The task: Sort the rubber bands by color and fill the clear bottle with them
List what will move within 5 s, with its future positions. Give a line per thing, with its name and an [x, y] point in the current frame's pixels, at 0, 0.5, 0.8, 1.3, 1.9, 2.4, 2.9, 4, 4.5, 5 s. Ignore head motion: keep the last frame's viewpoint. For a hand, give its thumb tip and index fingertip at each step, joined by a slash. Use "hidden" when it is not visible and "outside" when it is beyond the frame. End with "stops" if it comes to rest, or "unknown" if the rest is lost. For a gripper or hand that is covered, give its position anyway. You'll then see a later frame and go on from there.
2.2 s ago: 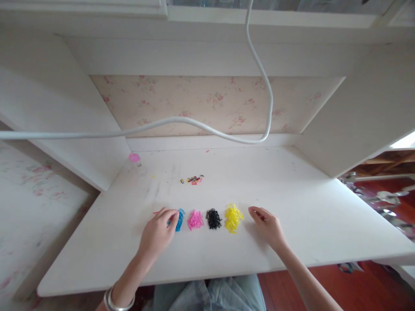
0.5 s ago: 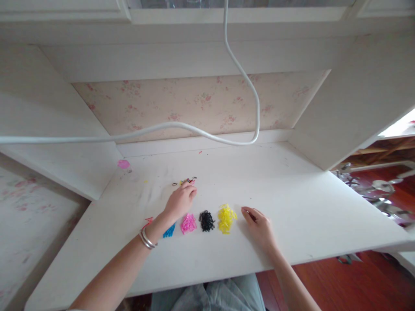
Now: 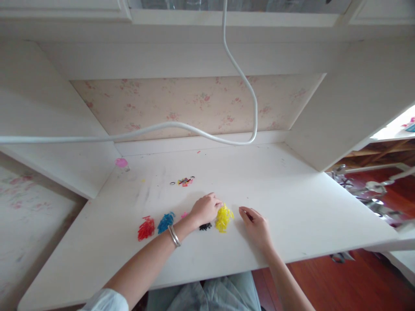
black rubber band: [172, 183] [172, 183] [172, 183] [169, 184] [199, 210] hidden hidden hidden hidden hidden
red rubber band: hidden hidden hidden hidden hidden hidden hidden [170, 189] [140, 224] hidden
left hand: [221, 204]/[222, 209] [175, 228]/[179, 227] [168, 245]/[174, 245] [166, 247]/[174, 246] [170, 247]/[176, 243] [173, 250]/[177, 246] [178, 210]/[181, 211] [167, 192]/[168, 194] [136, 229]/[140, 226] [123, 248]/[125, 247]
right hand: [241, 210]/[238, 211] [227, 196]/[225, 196] [186, 190]/[185, 191] [171, 184]/[172, 185] [201, 207]/[199, 211] [207, 214]/[206, 218] [236, 208]/[235, 210] [237, 208]/[236, 209] [234, 211]/[234, 211] [210, 194]/[210, 196]

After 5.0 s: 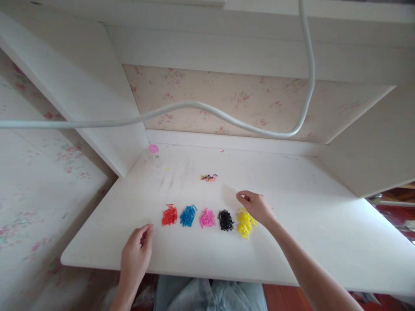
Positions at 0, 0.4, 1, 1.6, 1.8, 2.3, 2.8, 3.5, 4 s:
pink rubber band: hidden [212, 182] [212, 183] [208, 213] [208, 214] hidden hidden hidden hidden
left hand: [152, 229]/[152, 228] [155, 228]/[155, 227] [156, 230]/[156, 227] [158, 232]/[158, 228] [158, 232]/[158, 228] [181, 215]/[182, 214] [208, 183]/[206, 184] [209, 179]/[208, 181] [204, 181]/[204, 182]
right hand: [239, 195]/[236, 197] [214, 186]/[213, 187] [215, 184]/[215, 187] [212, 214]/[214, 224] [212, 216]/[215, 226] [258, 203]/[254, 206] [268, 212]/[263, 213] stops

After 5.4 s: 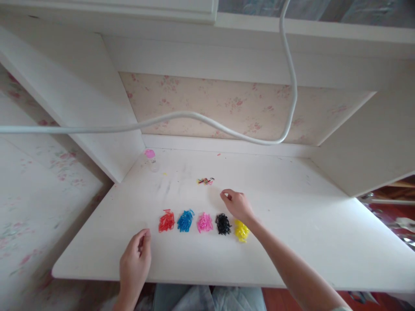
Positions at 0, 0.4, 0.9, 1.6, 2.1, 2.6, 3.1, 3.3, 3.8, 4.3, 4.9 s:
pink rubber band: hidden [210, 184] [214, 187] [212, 202] [204, 217] hidden hidden hidden hidden hidden hidden
pink rubber band: hidden hidden [213, 187] [215, 187] [215, 187] [215, 187] [215, 187] [215, 187] [212, 201] [206, 216] hidden
left hand: [148, 236]/[147, 232] [151, 237]/[150, 233] [152, 238]/[151, 234] [153, 237]/[153, 233] [154, 238]/[153, 234] [173, 223]/[176, 219] [214, 191]/[214, 190] [216, 188]/[215, 188] [212, 201]/[212, 203] [204, 221]/[206, 223] [176, 247]/[179, 242]
right hand: [224, 194]/[221, 195] [210, 183]/[211, 184] [217, 187]/[216, 187] [215, 201]/[213, 207] [209, 216]/[212, 228] [231, 210]/[227, 213] [267, 231]/[264, 229] [264, 227]/[261, 225] [264, 229]/[260, 227] [263, 230]/[259, 228] [219, 189]/[217, 187]

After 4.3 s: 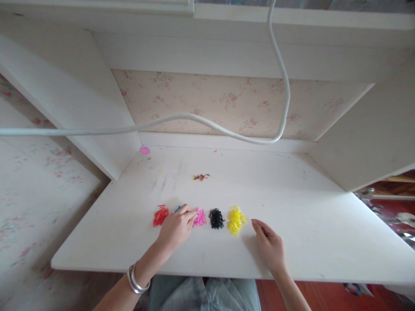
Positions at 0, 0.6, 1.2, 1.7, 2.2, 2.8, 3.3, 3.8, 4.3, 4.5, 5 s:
pink rubber band: hidden hidden [212, 179] [198, 209] hidden hidden hidden hidden hidden hidden hidden
blue rubber band: hidden hidden hidden hidden hidden hidden [197, 178] [194, 180] [180, 209] [178, 214] hidden
left hand: [195, 216]/[198, 218] [167, 240]/[171, 236] [168, 237]/[172, 235] [171, 239]/[175, 235] [183, 211]/[186, 212] [202, 183]/[201, 182] [199, 180]/[198, 181] [194, 180]/[194, 183] [179, 213]/[179, 212] [175, 219]/[176, 216] [159, 232]/[160, 230]
right hand: [254, 224]/[252, 222] [212, 184]/[211, 182] [214, 180]/[212, 183] [202, 209]/[199, 216] [228, 202]/[224, 205] [252, 216]/[247, 217] [252, 216]/[248, 217] [251, 217]/[247, 218] [250, 218]/[247, 219] [249, 218]/[247, 219] [228, 196]/[226, 197]

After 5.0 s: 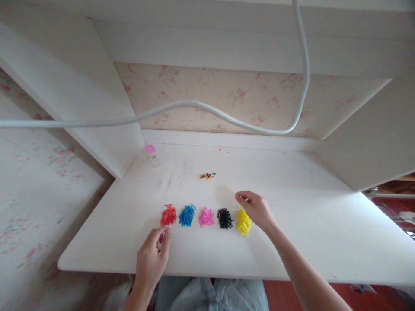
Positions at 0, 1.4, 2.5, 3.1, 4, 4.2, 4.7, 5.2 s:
yellow rubber band: [200, 177] [200, 177] [194, 174] [245, 209] hidden hidden hidden hidden
yellow rubber band: hidden hidden hidden hidden [213, 179] [209, 177] [232, 193] [254, 216]
left hand: [168, 233]/[168, 231] [174, 224]/[175, 223] [195, 175]/[195, 176] [245, 214]/[243, 219] [171, 237]/[173, 232] [172, 238]/[174, 233] [175, 238]/[176, 233] [194, 196]/[195, 198]
right hand: [238, 196]/[235, 197] [247, 214]/[243, 212] [264, 221]/[258, 219] [265, 223]/[259, 220] [215, 182]/[212, 181] [211, 177]/[210, 179] [234, 195]/[231, 197] [259, 219]/[254, 218]

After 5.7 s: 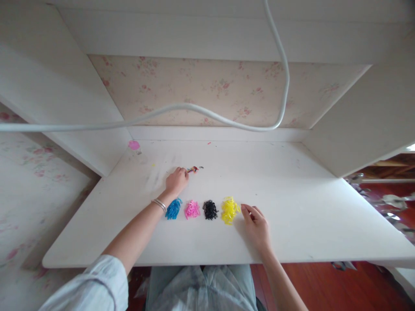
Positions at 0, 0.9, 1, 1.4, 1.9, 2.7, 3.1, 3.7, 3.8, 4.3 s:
yellow rubber band: [186, 171] [182, 169] [181, 168] [231, 199] hidden hidden hidden hidden hidden hidden
pink rubber band: hidden hidden hidden hidden hidden [197, 169] [196, 169] [202, 167] [204, 168] [184, 200]
left hand: [187, 173]/[186, 174] [181, 170]/[182, 172] [182, 168]/[183, 169] [230, 200]/[227, 204] [210, 209]/[213, 211] [155, 233]/[152, 247] [156, 232]/[154, 246] [157, 233]/[155, 246] stops
right hand: [244, 208]/[240, 208] [244, 208]/[239, 208] [243, 208]/[239, 208] [244, 208]/[239, 208] [244, 204]/[239, 205] [198, 170]/[197, 172] [197, 169]/[195, 171] [204, 167]/[203, 171] [206, 168]/[204, 171] [186, 200]/[182, 200]

